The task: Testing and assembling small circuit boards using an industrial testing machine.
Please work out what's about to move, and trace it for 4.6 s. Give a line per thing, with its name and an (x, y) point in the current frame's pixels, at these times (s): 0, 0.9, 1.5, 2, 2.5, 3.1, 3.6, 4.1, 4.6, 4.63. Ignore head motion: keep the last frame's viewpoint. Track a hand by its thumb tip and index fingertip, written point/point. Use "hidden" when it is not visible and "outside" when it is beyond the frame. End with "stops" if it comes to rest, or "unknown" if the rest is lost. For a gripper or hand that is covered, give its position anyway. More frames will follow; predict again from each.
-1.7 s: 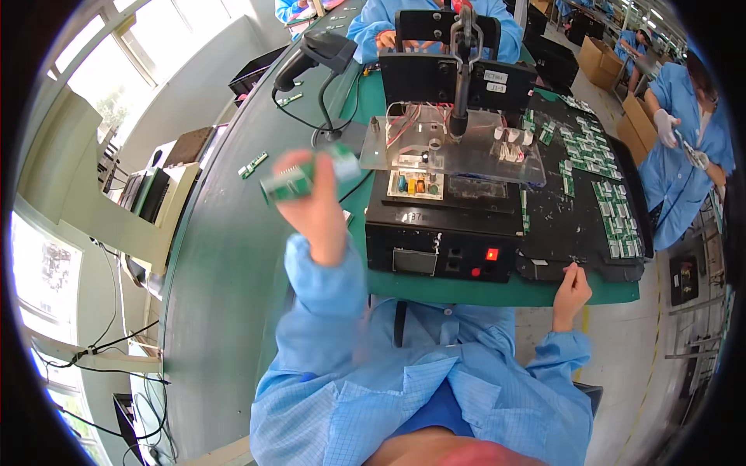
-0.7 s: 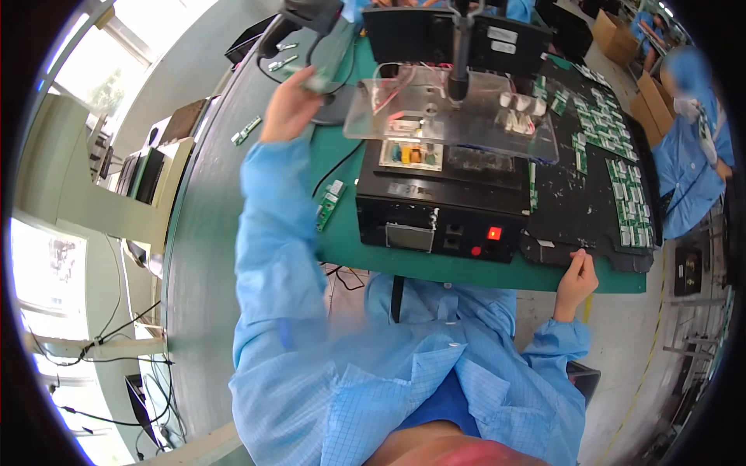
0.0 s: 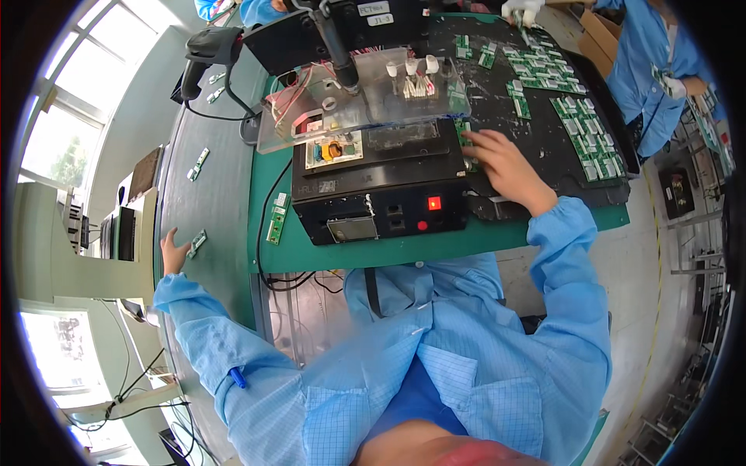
small green circuit board: (197, 242) (179, 234) stops
small green circuit board: (466, 146) (399, 139) (397, 132) stops
red-handled clamp lever: hidden hidden hidden (326, 63) (307, 54) stops
clear acrylic press plate: (361, 101) (361, 101) (361, 101) (376, 121) (364, 125) stops
left hand: (184, 247)/(175, 230) (225, 224)/(224, 217) outside (332, 60)/(333, 47) (394, 155)/(390, 97) (387, 161)/(388, 102) (391, 158)/(391, 102) stops
right hand: (484, 162)/(467, 148) (406, 141)/(405, 129) (408, 201)/(402, 172) (493, 223)/(489, 216) (427, 155)/(425, 102) (393, 153)/(403, 87) (401, 150)/(406, 83) (412, 150)/(412, 80) (419, 110)/(413, 94) (416, 111)/(413, 97)

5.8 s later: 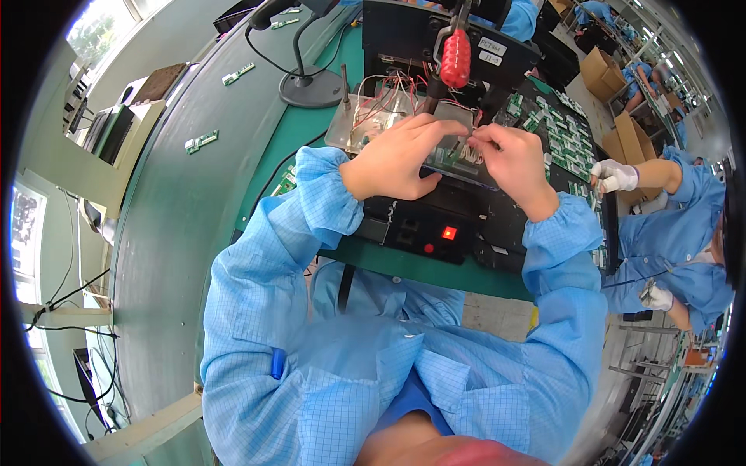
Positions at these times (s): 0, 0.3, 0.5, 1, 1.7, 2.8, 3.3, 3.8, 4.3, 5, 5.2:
left hand: (431, 175)/(461, 129) (431, 176)/(462, 130) (436, 176)/(471, 131) (433, 175)/(464, 131) (432, 175)/(465, 130) (440, 184)/(462, 152) (474, 208)/(475, 191) (482, 208)/(479, 190) (477, 203)/(478, 189) stops
right hand: (475, 140)/(478, 139) (478, 141)/(480, 132) (495, 142)/(499, 130) (472, 142)/(477, 139) (476, 140)/(476, 136) (483, 128)/(484, 122) (463, 136)/(466, 130) stops

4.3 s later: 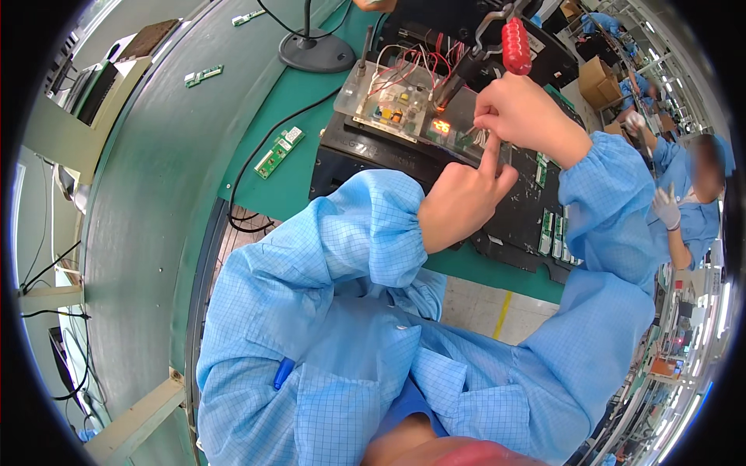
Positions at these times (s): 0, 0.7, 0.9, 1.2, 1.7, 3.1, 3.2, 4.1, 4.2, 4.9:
small green circuit board: (456, 134) (456, 134) (456, 134) (456, 134) (465, 149) outside (360, 1) (172, 138) stops
small green circuit board: hidden hidden hidden hidden hidden (529, 230) (525, 227) (442, 135) (447, 140) (460, 143)
red-handled clamp lever: (515, 48) (515, 48) (515, 48) (517, 50) hidden hidden hidden hidden hidden (520, 63)
clear acrylic press plate: (425, 112) (425, 112) (425, 112) (425, 112) (440, 92) (443, 92) (443, 92) (443, 92) (443, 92) (456, 123)
left hand: (486, 189)/(490, 175) (486, 192)/(489, 180) (484, 192)/(488, 180) (485, 238)/(490, 221) (453, 162)/(457, 136) outside (343, 2)/outside (175, 3)/(175, 3) outside (489, 57)/(527, 54)
right hand: (481, 120)/(482, 117) (484, 125)/(485, 123) (484, 122)/(484, 120) (476, 91)/(502, 78) outside (528, 245)/(521, 227) (530, 236)/(527, 218) (441, 141)/(447, 126) (439, 157)/(448, 137) (461, 254)/(461, 244)

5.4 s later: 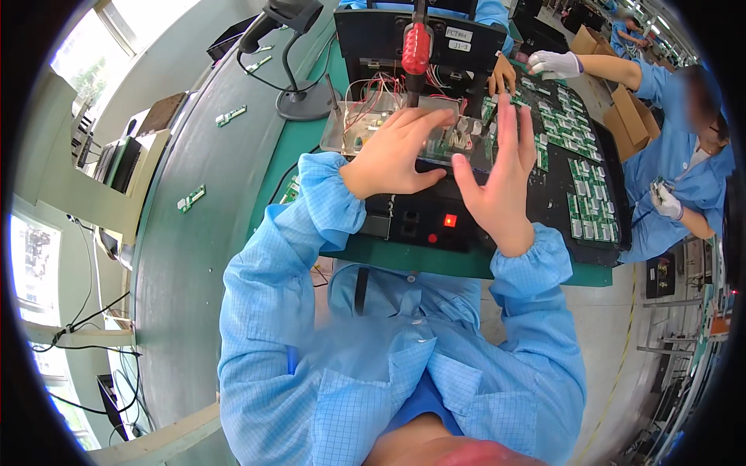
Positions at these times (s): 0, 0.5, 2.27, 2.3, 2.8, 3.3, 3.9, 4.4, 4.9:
right hand: (457, 155)/(483, 107) (437, 162)/(465, 106) (442, 166)/(469, 106) (442, 165)/(469, 105) (440, 167)/(467, 107) (460, 164)/(483, 107) (436, 178)/(468, 111) (437, 181)/(468, 107) (442, 183)/(468, 111)

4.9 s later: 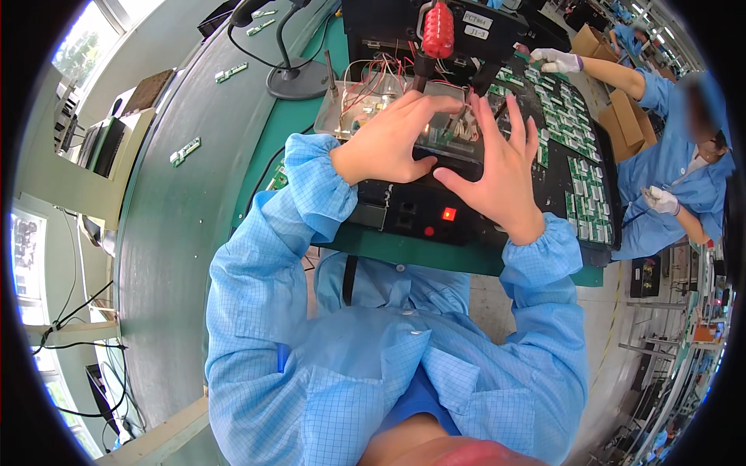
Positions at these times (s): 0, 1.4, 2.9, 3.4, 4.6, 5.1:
red-handled clamp lever: (438, 30) (438, 30) (438, 30) (438, 30) (422, 29) (425, 30)
left hand: (429, 159)/(459, 106) (435, 132)/(425, 93) (433, 154)/(461, 107) (435, 152)/(453, 103) (446, 59)/outside (449, 61)/outside
right hand: (441, 175)/(476, 102) (485, 191)/(509, 155) (432, 149)/(469, 96) (424, 147)/(450, 104) stops

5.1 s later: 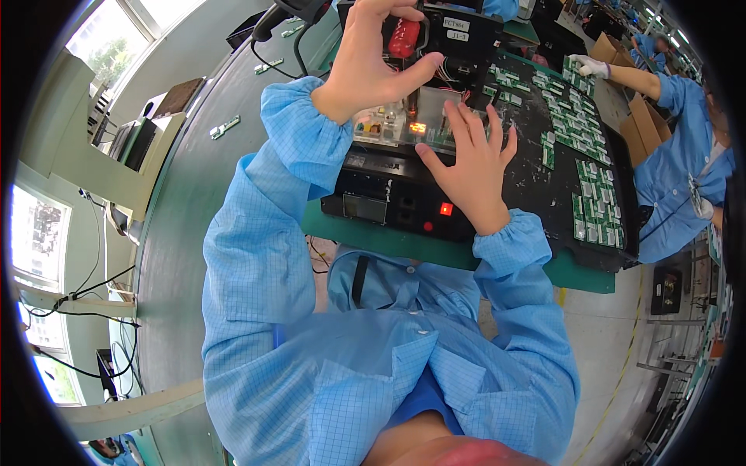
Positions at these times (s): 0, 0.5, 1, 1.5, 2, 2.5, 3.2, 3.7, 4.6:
small green circuit board: (432, 132) (432, 132) (432, 132) (432, 132) (432, 132) (432, 132) (442, 138) (449, 143) (284, 121)
small green circuit board: (548, 150) (548, 150) (548, 150) (548, 150) (548, 150) (548, 150) (548, 150) (545, 141) (449, 158)
clear acrylic press plate: (407, 118) (407, 118) (407, 118) (407, 118) (407, 118) (420, 98) (408, 94) stops
left hand: (430, 62)/(405, 0) (428, 56)/outside (431, 60)/(405, 4) (408, 65)/(367, 12) (408, 101)/(392, 66) outside (442, 155)/(436, 129) (451, 157)/(439, 124) (286, 119)/(289, 117)
right hand: (421, 148)/(447, 105) (424, 143)/(446, 104) (425, 144)/(449, 104) (425, 148)/(450, 103) (431, 146)/(468, 93) (522, 241)/(527, 226) (534, 184)/(544, 168) (541, 135)/(550, 140) (456, 163)/(456, 147)

